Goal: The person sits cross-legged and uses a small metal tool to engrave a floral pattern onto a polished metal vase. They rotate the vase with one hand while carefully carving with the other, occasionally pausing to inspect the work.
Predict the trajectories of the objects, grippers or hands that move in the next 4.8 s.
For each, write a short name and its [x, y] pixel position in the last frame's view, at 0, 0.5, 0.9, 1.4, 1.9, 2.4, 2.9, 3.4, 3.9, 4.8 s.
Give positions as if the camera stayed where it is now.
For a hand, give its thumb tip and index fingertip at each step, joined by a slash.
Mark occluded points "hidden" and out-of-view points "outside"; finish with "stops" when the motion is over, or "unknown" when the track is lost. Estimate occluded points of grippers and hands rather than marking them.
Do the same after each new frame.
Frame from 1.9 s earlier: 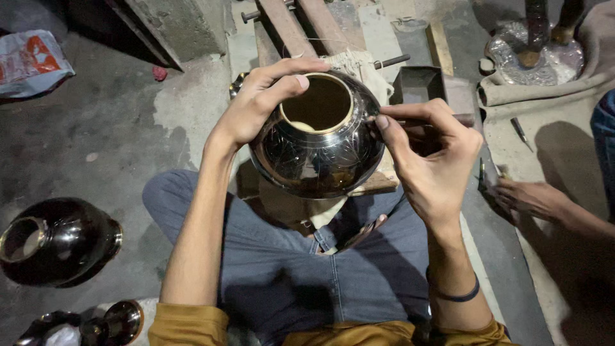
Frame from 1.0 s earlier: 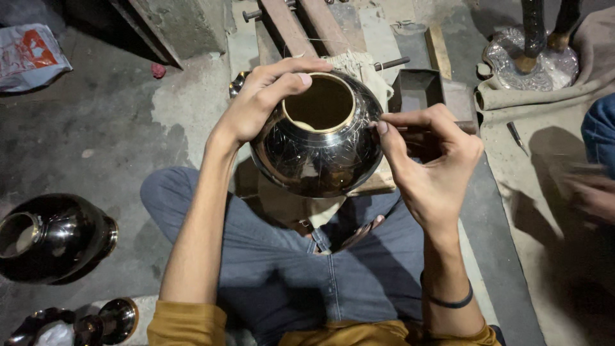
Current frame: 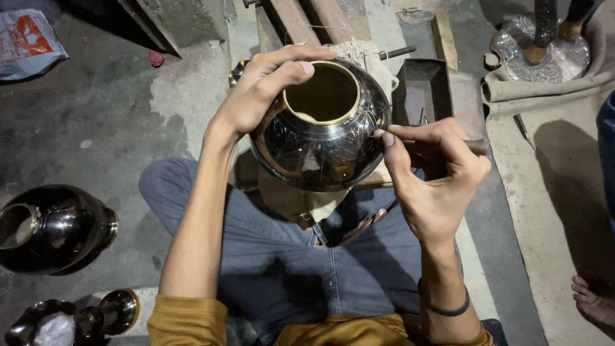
metal engraving tool: [430, 140] [427, 155] [427, 162] [403, 57] [405, 121] [387, 101] [387, 104] [392, 105] [404, 110] [428, 120]
left hand: [304, 72]/[331, 56] [304, 73]/[331, 57] [303, 71]/[327, 58] [260, 91]/[283, 73] [274, 76]/[297, 56] [290, 94]/[303, 56] [291, 95]/[305, 58] [292, 96]/[307, 60] [294, 95]/[308, 60] [299, 96]/[311, 60]
right hand: [390, 133]/[393, 134] [387, 145]/[392, 141] [386, 152]/[391, 146] [392, 50]/[391, 42] [366, 127]/[367, 118] [347, 131]/[339, 115] [349, 142]/[337, 120] [357, 148]/[351, 128] [369, 150]/[362, 133] [391, 153]/[391, 140]

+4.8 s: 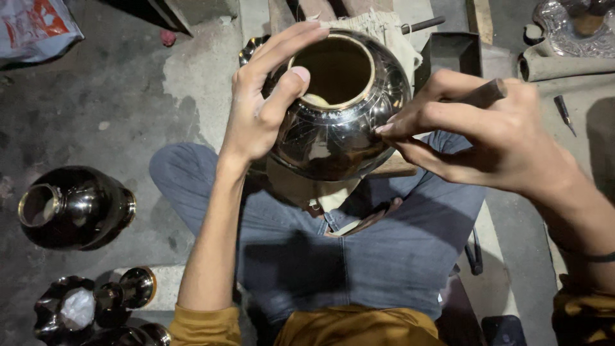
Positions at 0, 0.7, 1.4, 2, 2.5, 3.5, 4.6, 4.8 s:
metal engraving tool: [452, 107] [460, 105] [459, 101] [459, 116] [457, 114] [452, 135] [443, 160] [462, 141]
left hand: [301, 78]/[317, 34] [303, 78]/[319, 33] [299, 77]/[318, 32] [299, 75]/[318, 32] [298, 77]/[317, 34] [298, 80]/[315, 35] [295, 79]/[312, 38] [295, 75]/[331, 32]
right hand: [406, 144]/[406, 130] [414, 100]/[419, 87] [410, 94]/[409, 93] [410, 104]/[415, 101] [409, 103]/[415, 102] [405, 121]/[410, 124] [398, 151]/[404, 149] [425, 133]/[429, 129]

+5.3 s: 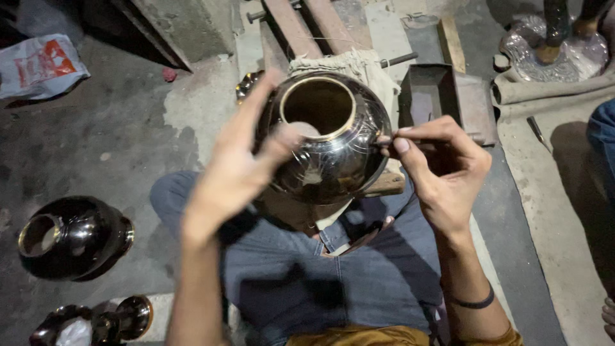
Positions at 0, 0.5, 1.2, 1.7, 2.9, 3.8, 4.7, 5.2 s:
black engraved metal vase: [325, 137] [313, 135] [305, 137] [306, 137] [316, 133] [320, 132] [317, 134] [315, 135]
metal engraving tool: [428, 143] [395, 130] [380, 115] [386, 113] [411, 123] [423, 121] [418, 117] [417, 128]
left hand: [300, 134]/[272, 67] [274, 106]/[302, 71] [271, 106]/[301, 72] [272, 108]/[301, 72] stops
right hand: [401, 139]/[401, 134] [357, 142]/[357, 129] [344, 148]/[338, 130] [348, 151]/[348, 135] [374, 156]/[377, 143] [394, 123]/[396, 115] [380, 117]/[385, 114] [380, 124]/[386, 128]

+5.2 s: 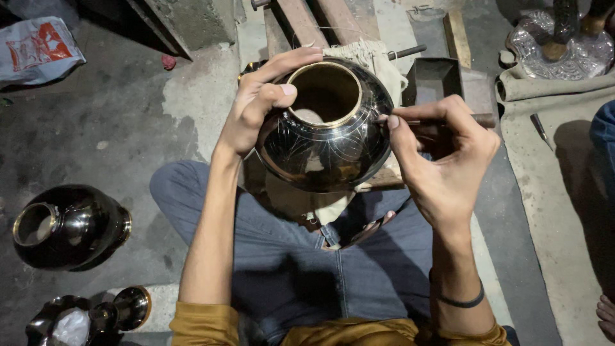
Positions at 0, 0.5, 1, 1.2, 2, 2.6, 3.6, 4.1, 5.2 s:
black engraved metal vase: [325, 126] [325, 126] [325, 125] [326, 125] [327, 126] [329, 123] [328, 124] [320, 124] [309, 103]
metal engraving tool: [432, 121] [433, 124] [435, 137] [435, 139] [430, 158] [441, 126] [436, 140] [409, 166] [379, 147]
left hand: [283, 100]/[315, 60] [284, 100]/[316, 60] [284, 101]/[316, 60] [284, 102]/[316, 61] [283, 101]/[315, 61] [287, 88]/[305, 59] [294, 79]/[304, 42] [245, 86]/[281, 62] [348, 133]/[352, 91]
right hand: [395, 116]/[399, 120] [395, 116]/[399, 114] [396, 127]/[400, 125] [396, 130]/[402, 128] [393, 147]/[398, 147] [421, 119]/[421, 114] [442, 134]/[438, 128] [384, 153]/[394, 122] [388, 109]/[382, 94]

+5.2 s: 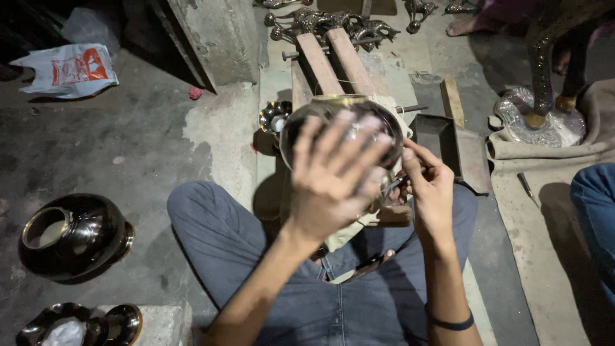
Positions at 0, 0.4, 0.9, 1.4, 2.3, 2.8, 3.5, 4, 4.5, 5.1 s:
black engraved metal vase: [341, 142] [310, 130] [300, 128] [368, 132] [366, 144] [368, 140] [366, 137] [352, 138] [315, 149] [354, 140]
metal engraving tool: [394, 185] [377, 175] [368, 151] [420, 152] hidden hidden [458, 83] [443, 90] [406, 156] hidden
wooden clamp stand with cloth padding: [344, 85] [344, 85] [344, 85] [344, 85] [344, 88] [347, 91] [345, 100] stops
left hand: [376, 169]/[382, 137] [274, 126]/[276, 94] [240, 107]/[266, 93] [337, 115]/[349, 93] [320, 124]/[340, 113] [322, 118]/[342, 109] [321, 116]/[340, 106] [303, 124]/[321, 112] [244, 152]/[262, 143] [351, 136]/[351, 133]
right hand: [404, 154]/[398, 141] [368, 157]/[368, 139] [349, 144]/[356, 116] [417, 158]/[408, 151] [365, 103]/[379, 89] [372, 99]/[383, 91] [434, 74]/[436, 67] [431, 87]/[433, 75] [392, 167]/[385, 141] [397, 151]/[394, 141]

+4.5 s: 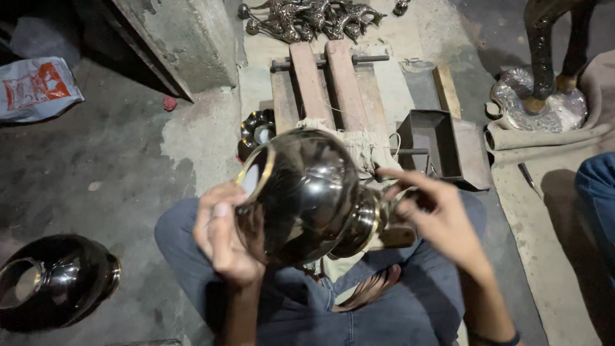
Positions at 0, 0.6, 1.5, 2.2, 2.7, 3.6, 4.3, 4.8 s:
black engraved metal vase: [303, 199] [348, 201] [338, 207] [337, 206] [335, 208] stops
metal engraving tool: [408, 192] hidden hidden hidden hidden [418, 320] [374, 309] [361, 320]
left hand: [219, 214]/[240, 197] [344, 199]/[344, 194] [345, 341]/[344, 339] outside/[389, 337] outside/[381, 342] [401, 335]/[397, 297] [382, 320]/[372, 281] [356, 324]/[353, 287]
right hand: [394, 206]/[383, 173] [396, 180]/[392, 168] [385, 194]/[388, 182] [381, 195]/[386, 184] [384, 199]/[386, 178] [395, 328]/[390, 327] [465, 313]/[464, 289] [426, 337]/[433, 308]

